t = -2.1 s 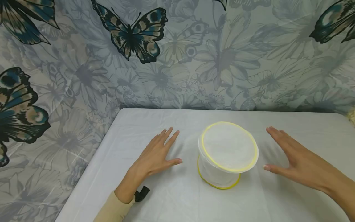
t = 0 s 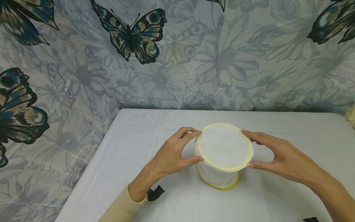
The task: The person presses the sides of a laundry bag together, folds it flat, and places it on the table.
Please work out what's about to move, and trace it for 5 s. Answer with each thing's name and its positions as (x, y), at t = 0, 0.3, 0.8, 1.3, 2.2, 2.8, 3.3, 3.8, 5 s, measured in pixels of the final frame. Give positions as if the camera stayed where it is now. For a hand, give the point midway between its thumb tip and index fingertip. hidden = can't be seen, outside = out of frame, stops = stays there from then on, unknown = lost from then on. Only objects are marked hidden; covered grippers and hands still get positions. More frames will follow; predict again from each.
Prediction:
white mesh laundry bag with yellow rims: (223, 155) (223, 155) (223, 156) (223, 157) (222, 158) (223, 159) (223, 160) (222, 161) (221, 162)
left hand: (208, 147) (208, 150) (212, 153) (212, 152) (209, 152) (210, 155) (212, 157) (212, 156) (208, 158)
right hand: (250, 151) (250, 151) (249, 154) (249, 152) (246, 153) (245, 155) (240, 158) (239, 160) (236, 160)

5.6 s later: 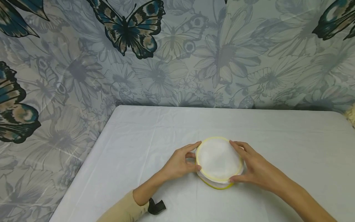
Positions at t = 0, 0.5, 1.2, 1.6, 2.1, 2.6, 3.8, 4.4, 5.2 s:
left hand: (207, 156) (208, 157) (207, 158) (206, 158) (209, 161) (217, 166) (219, 169) stops
right hand: (234, 161) (234, 162) (233, 164) (232, 164) (231, 166) (227, 167) (221, 170) stops

